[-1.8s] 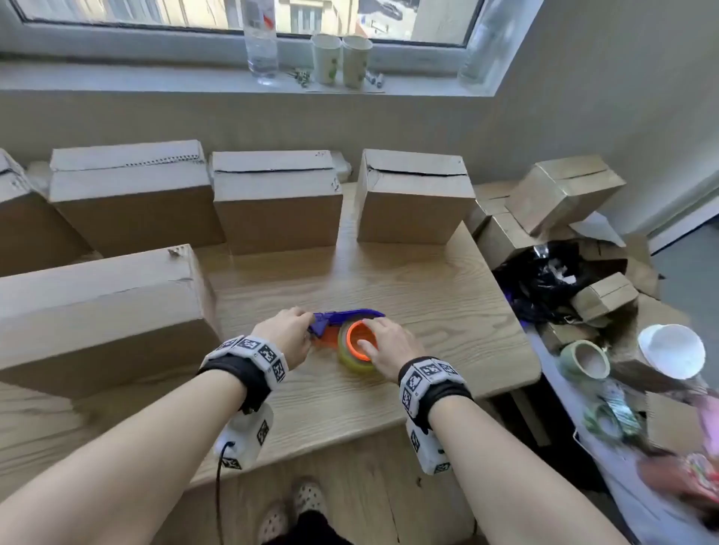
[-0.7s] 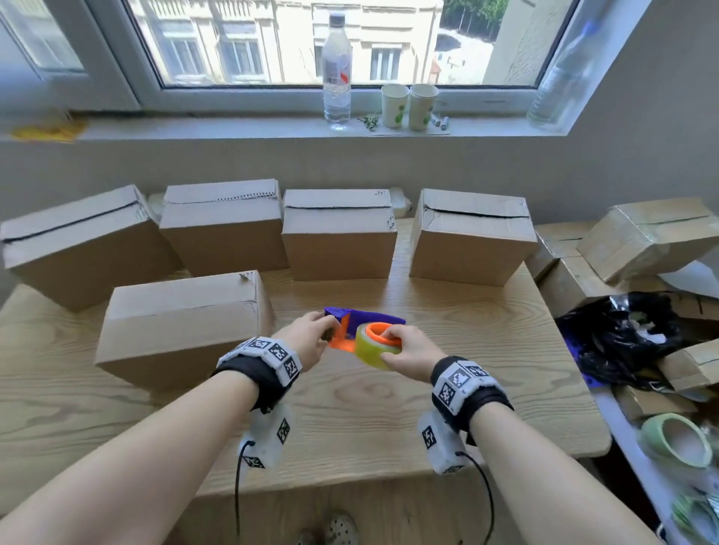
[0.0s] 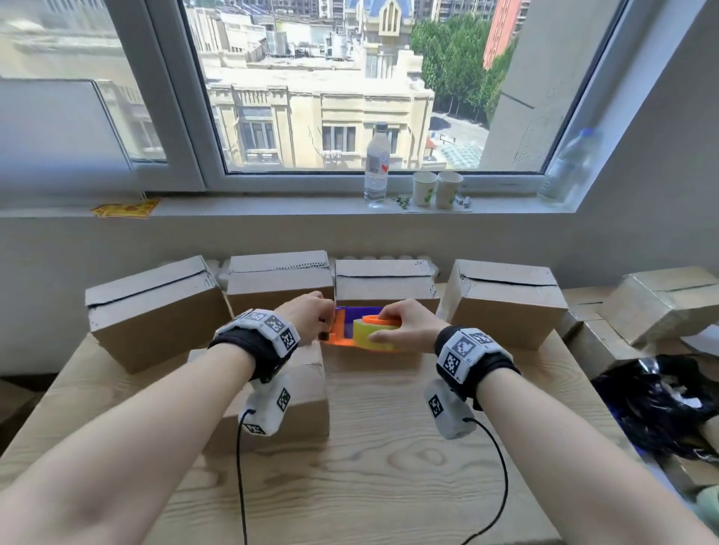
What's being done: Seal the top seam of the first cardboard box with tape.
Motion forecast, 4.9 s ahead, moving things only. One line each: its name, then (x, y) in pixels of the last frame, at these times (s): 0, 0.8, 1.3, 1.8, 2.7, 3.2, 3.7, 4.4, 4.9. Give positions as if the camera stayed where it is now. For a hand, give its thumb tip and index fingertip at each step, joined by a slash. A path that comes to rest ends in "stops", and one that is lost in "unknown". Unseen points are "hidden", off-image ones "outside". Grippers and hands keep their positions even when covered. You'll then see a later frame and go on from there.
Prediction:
orange and blue tape dispenser: (363, 329) (293, 321) (264, 328) (275, 339) (306, 351) (306, 353) (305, 354) (307, 353) (327, 348)
left hand: (330, 325)/(328, 326) (232, 312)/(238, 283) (197, 316)/(194, 290) (173, 342)/(165, 319) (146, 381)/(156, 380) (184, 383)/(188, 386) (186, 382)/(192, 379) (209, 387)/(198, 360) (242, 410)/(211, 370)
right hand: (369, 336)/(374, 329) (287, 314)/(305, 313) (278, 314)/(277, 316) (271, 311)/(286, 319) (280, 321)/(304, 327) (277, 321)/(306, 325) (276, 321)/(305, 328) (277, 324)/(306, 331) (296, 323)/(324, 324)

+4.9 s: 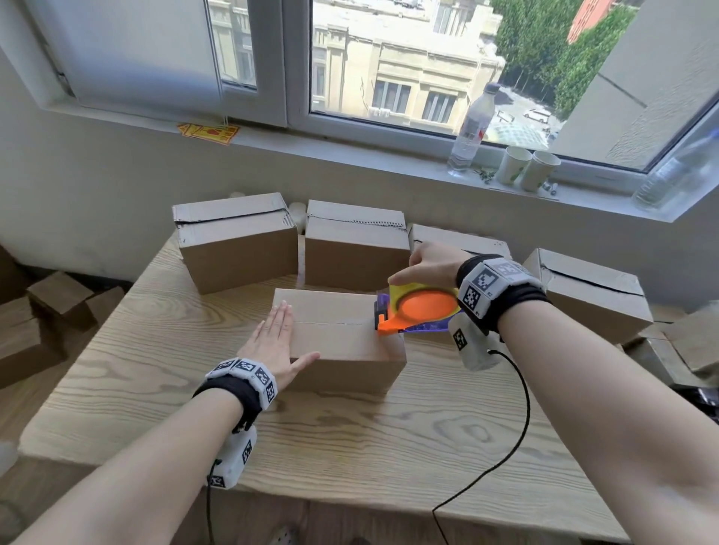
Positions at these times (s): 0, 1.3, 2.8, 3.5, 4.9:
orange and blue tape dispenser: (417, 310) (441, 340) (438, 349) (483, 379) (468, 364)
left hand: (317, 351)/(288, 307) (327, 348)/(310, 307) (412, 355)/(407, 312) (404, 358)/(408, 315) (401, 361)/(414, 322)
right hand: (390, 279)/(417, 286) (420, 318)/(444, 321) (435, 315)/(440, 332) (465, 342)/(493, 361) (471, 341)/(485, 358)

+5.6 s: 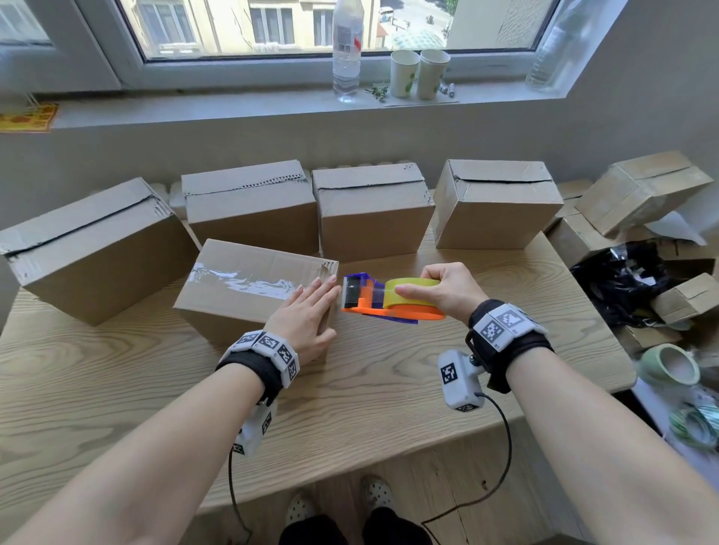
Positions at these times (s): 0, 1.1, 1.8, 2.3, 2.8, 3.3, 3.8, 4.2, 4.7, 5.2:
orange and blue tape dispenser: (391, 299) (399, 305) (410, 249) (403, 283) (368, 293) (328, 296) (337, 281) (353, 269) (384, 311) (370, 321)
cardboard box: (256, 294) (256, 294) (256, 294) (281, 292) (261, 308) (264, 303) stops
left hand: (336, 325)/(342, 281) (333, 326)/(340, 280) (334, 332)/(341, 301) (320, 344)/(338, 294) (247, 343)/(274, 298) (289, 287)/(292, 286) (268, 285)/(286, 262) (271, 283)/(263, 267) (232, 329)/(224, 320) (231, 334)/(217, 348)
right hand: (395, 288)/(424, 294) (403, 289)/(429, 296) (422, 235)/(448, 251) (411, 264)/(437, 274) (367, 275)/(398, 282) (320, 294)/(357, 281) (319, 256)/(355, 265) (357, 242)/(365, 255) (343, 283)/(381, 289) (338, 290)/(362, 293)

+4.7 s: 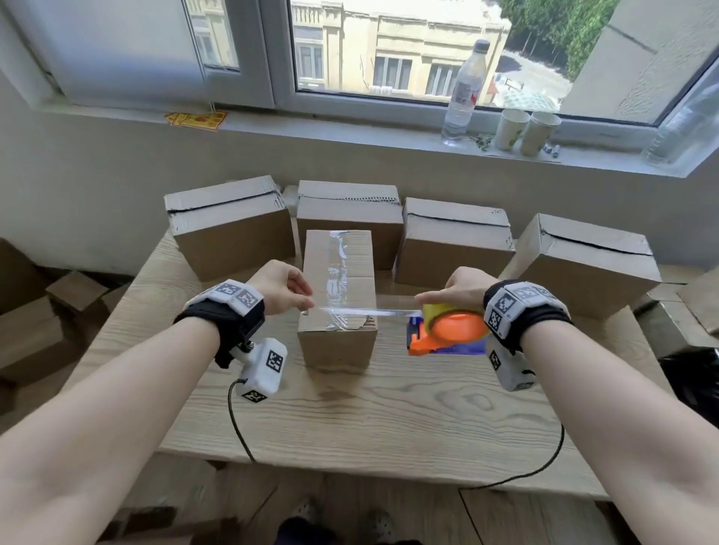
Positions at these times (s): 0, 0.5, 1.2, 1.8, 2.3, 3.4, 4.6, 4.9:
orange and blue tape dispenser: (446, 330) (426, 334) (421, 341) (430, 342) (444, 348) (457, 337) (445, 316) (418, 337)
left hand: (313, 307)/(310, 297) (310, 312)/(296, 320) (315, 320)/(295, 333) (377, 344)/(385, 309) (376, 354)/(383, 315) (375, 356)/(383, 309) (375, 359)/(381, 309) (357, 337)/(355, 298)
right hand: (414, 294)/(448, 310) (407, 301)/(428, 310) (399, 313)/(423, 328) (415, 308)/(424, 319) (420, 317)/(445, 336) (444, 306)/(474, 319) (438, 298)/(459, 312) (411, 348)/(420, 350)

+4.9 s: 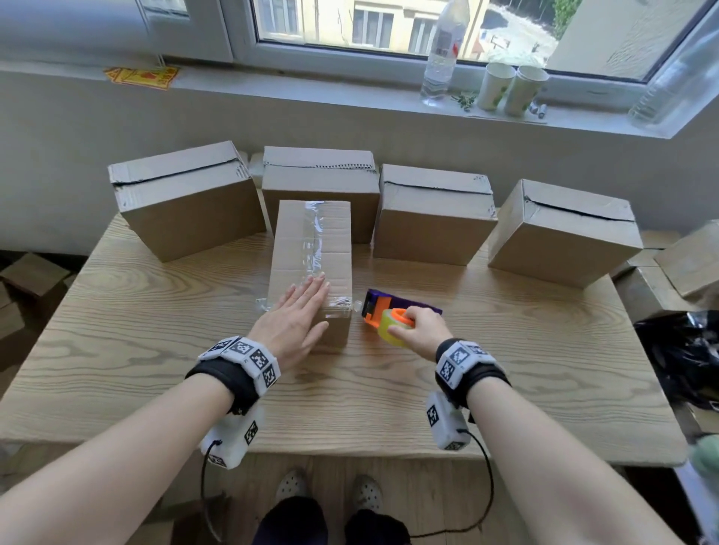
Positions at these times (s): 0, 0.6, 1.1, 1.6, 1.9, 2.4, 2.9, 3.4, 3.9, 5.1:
orange and blue tape dispenser: (394, 317) (389, 337) (366, 340) stops
cardboard box: (311, 270) (311, 270) (311, 270) (311, 270) (311, 270) (311, 270) (311, 270) (307, 264) (304, 259) (273, 278)
left hand: (329, 320)/(327, 277) (291, 329)/(283, 288) (283, 336)/(270, 298) (284, 316)/(281, 302) (280, 312)/(281, 306) (290, 310)/(276, 311) (277, 319)/(284, 306) (291, 306)/(293, 311) (283, 304)/(295, 308) (243, 335)/(233, 305)
right hand: (389, 327)/(398, 328) (390, 371)/(388, 362) (362, 351)/(356, 293) (347, 311)/(350, 299) (352, 311)/(351, 306) (317, 316)/(328, 318) (359, 310)/(349, 302) (346, 322)/(319, 290) (307, 301)/(297, 281) (257, 298)/(255, 266)

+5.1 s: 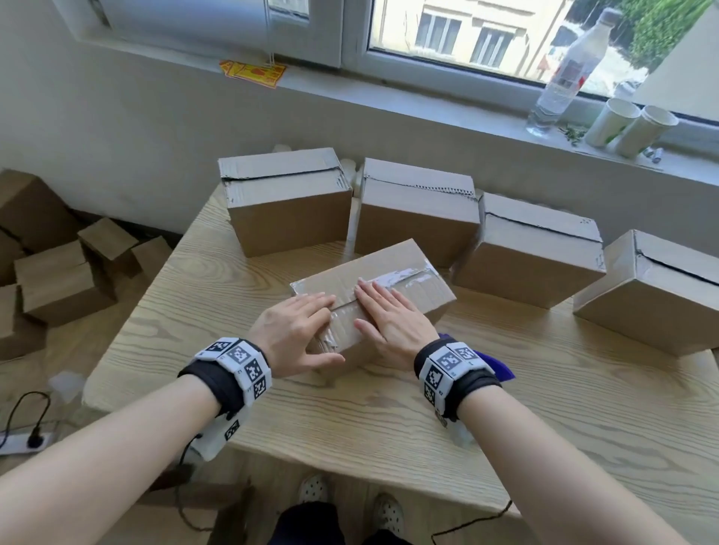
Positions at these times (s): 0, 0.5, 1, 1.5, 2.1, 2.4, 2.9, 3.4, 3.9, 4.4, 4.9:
orange and blue tape dispenser: (461, 365) (461, 365) (461, 365) (461, 365) (479, 391) (485, 390) (524, 320) (478, 309) (474, 313) (491, 315) (503, 322)
cardboard box: (373, 301) (351, 305) (381, 301) (387, 296) (389, 301) (390, 301) (400, 304) (401, 321) stops
left hand: (340, 356)/(329, 320) (299, 337)/(308, 302) (320, 290)/(340, 260) (392, 367)/(395, 314) (408, 370)/(415, 327) (397, 371)/(414, 334) (375, 335)/(406, 307) (411, 257)/(416, 252) (399, 259)/(397, 259) (433, 289)/(431, 277) (420, 287)/(441, 284)
right hand: (355, 318)/(354, 284) (380, 315)/(374, 281) (438, 353)/(416, 313) (422, 361)/(425, 335) (450, 415)/(469, 394) (473, 420)/(481, 410) (506, 349)/(518, 345) (477, 337)/(481, 330) (471, 332)/(476, 328) (476, 319)/(481, 316) (482, 296)/(491, 299)

